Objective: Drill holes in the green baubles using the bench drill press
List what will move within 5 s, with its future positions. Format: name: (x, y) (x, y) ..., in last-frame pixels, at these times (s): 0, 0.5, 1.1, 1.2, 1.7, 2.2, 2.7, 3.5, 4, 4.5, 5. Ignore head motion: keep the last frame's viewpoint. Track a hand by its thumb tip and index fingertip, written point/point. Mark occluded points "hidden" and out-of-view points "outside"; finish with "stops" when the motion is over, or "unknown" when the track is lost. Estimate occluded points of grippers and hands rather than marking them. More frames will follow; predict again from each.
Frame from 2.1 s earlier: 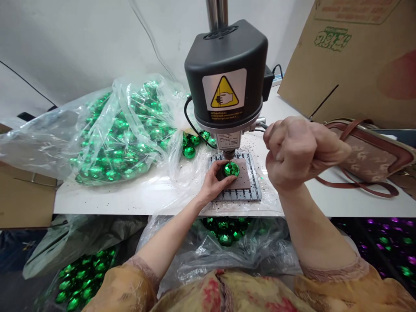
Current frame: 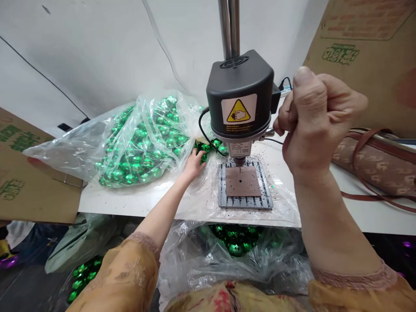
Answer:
drill press feed lever: (272, 133) (274, 133) (275, 133) (275, 133) (273, 135) (273, 136) (275, 138) (268, 133) (285, 129) (276, 133) (273, 133)
shiny green faceted bauble: (202, 154) (231, 170) (241, 178) (241, 177) (242, 177) (242, 178) (243, 178) hidden hidden hidden hidden
shiny green faceted bauble: hidden (202, 156) (202, 156) (202, 156) (202, 156) (202, 156) (202, 156) (202, 156) (220, 161) (232, 168) (228, 169)
left hand: (206, 161)/(207, 153) (232, 170)/(228, 162) (246, 184)/(239, 169) (248, 184)/(240, 169) (248, 185)/(240, 169) (248, 184)/(240, 169) (248, 185)/(240, 170) (209, 184)/(216, 177) (216, 158)/(212, 153) (226, 166)/(223, 160) (224, 165)/(221, 159)
right hand: (300, 70)/(297, 120) (304, 72)/(297, 121) (305, 71)/(301, 121) (304, 69)/(300, 121) (301, 123)/(298, 160) (289, 151)/(305, 173) (286, 148)/(298, 174) (301, 54)/(297, 112) (314, 45)/(301, 108) (312, 55)/(300, 110) (314, 55)/(298, 110)

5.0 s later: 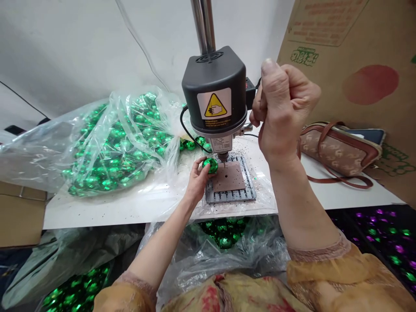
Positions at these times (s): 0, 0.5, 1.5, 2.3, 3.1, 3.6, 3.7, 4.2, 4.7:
shiny green faceted bauble: (211, 166) (223, 169) (227, 171) (227, 171) hidden hidden hidden hidden hidden
shiny green faceted bauble: (190, 146) (190, 146) (190, 146) (190, 146) (190, 146) (194, 151) (194, 153) (219, 169) (225, 173)
left hand: (208, 163)/(206, 157) (226, 174)/(219, 160) (231, 181)/(224, 165) (231, 180)/(225, 165) (201, 188)/(208, 184) unknown
right hand: (275, 53)/(268, 105) (267, 56)/(270, 108) (268, 128)/(276, 154) (259, 148)/(273, 168) (267, 75)/(270, 117) (267, 74)/(269, 118) (268, 73)/(269, 118) (270, 72)/(271, 115) (272, 74)/(273, 117)

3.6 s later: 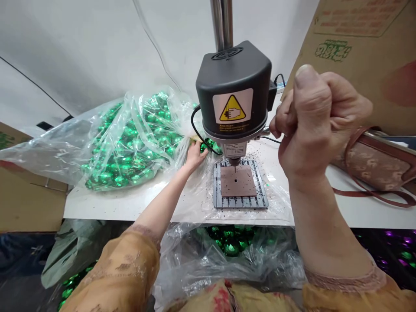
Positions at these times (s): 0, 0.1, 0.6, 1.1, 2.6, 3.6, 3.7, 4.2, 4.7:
shiny green faceted bauble: (204, 154) (204, 154) (230, 174) (237, 179) (240, 178) (244, 239) hidden hidden hidden
right hand: (301, 71)/(297, 124) (302, 70)/(297, 123) (310, 67)/(299, 120) (314, 70)/(302, 122) (288, 148)/(300, 172) (295, 69)/(306, 120) (296, 71)/(305, 123) (306, 71)/(299, 125) (302, 78)/(299, 129)

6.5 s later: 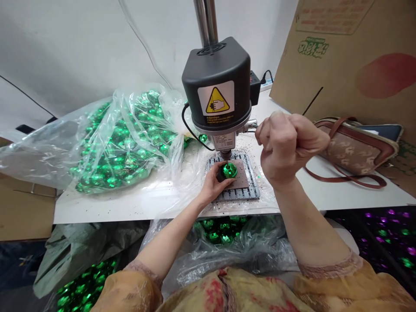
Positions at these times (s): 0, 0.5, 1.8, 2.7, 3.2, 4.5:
drill press feed lever: (253, 127) (254, 128) (252, 125) (249, 120) (252, 123) (253, 126)
shiny green faceted bauble: (229, 171) (230, 170) (207, 234) (198, 231) stops
shiny green faceted bauble: hidden hidden hidden (197, 141) (207, 169) (229, 171)
left hand: (235, 178)/(227, 163) (235, 178)/(227, 163) (209, 248)/(219, 243) (203, 138)/(200, 137) (206, 165)/(205, 160) (237, 177)/(228, 163)
right hand: (274, 115)/(281, 148) (267, 139)/(283, 162) (271, 48)/(275, 99) (271, 49)/(273, 100) (269, 50)/(273, 103) (274, 88)/(280, 130)

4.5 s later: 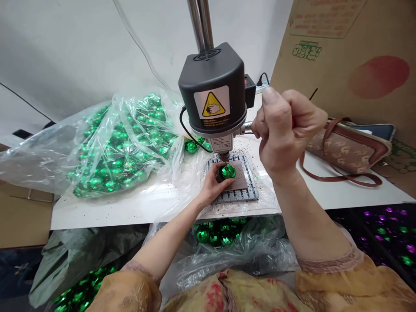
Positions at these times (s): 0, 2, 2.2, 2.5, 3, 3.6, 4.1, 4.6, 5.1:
shiny green faceted bauble: (191, 146) (191, 146) (191, 146) (188, 146) (215, 163) (212, 156) (210, 156) (208, 168) (221, 170)
left hand: (235, 178)/(227, 165) (205, 262)/(207, 255) (200, 213)/(198, 211) (196, 148)/(197, 142) (204, 161)/(200, 159) (211, 162)/(214, 155) (215, 155)/(212, 149) (207, 163)/(209, 158) (225, 174)/(220, 161)
right hand: (267, 92)/(275, 132) (257, 63)/(267, 109) (260, 61)/(269, 108) (264, 69)/(270, 111) (268, 69)/(266, 110) (265, 66)/(269, 113) (271, 67)/(265, 115) (268, 68)/(269, 114) (269, 75)/(274, 117)

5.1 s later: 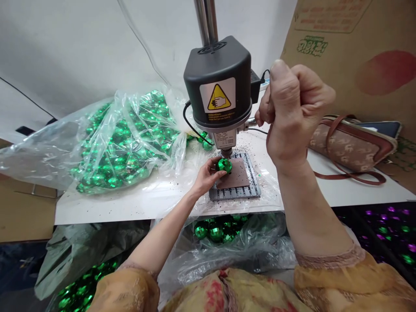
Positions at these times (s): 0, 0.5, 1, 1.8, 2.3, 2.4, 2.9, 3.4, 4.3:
shiny green faceted bauble: (224, 166) (230, 170) (230, 169) (230, 168) (229, 169) (228, 171) (208, 209) (188, 247) (188, 247)
shiny green faceted bauble: hidden hidden hidden hidden hidden hidden (201, 141) (199, 140) (204, 166)
left hand: (227, 170)/(222, 158) (236, 176)/(229, 162) (237, 176)/(228, 162) (237, 176)/(228, 162) (237, 175)/(227, 162) (234, 178)/(225, 165) (200, 250)/(207, 236) (199, 146)/(203, 141) (204, 163)/(205, 156)
right hand: (278, 64)/(280, 110) (278, 64)/(280, 110) (284, 91)/(280, 135) (270, 132)/(285, 155) (274, 93)/(282, 133) (275, 65)/(279, 113) (281, 59)/(275, 107) (276, 63)/(275, 113) (280, 69)/(277, 116)

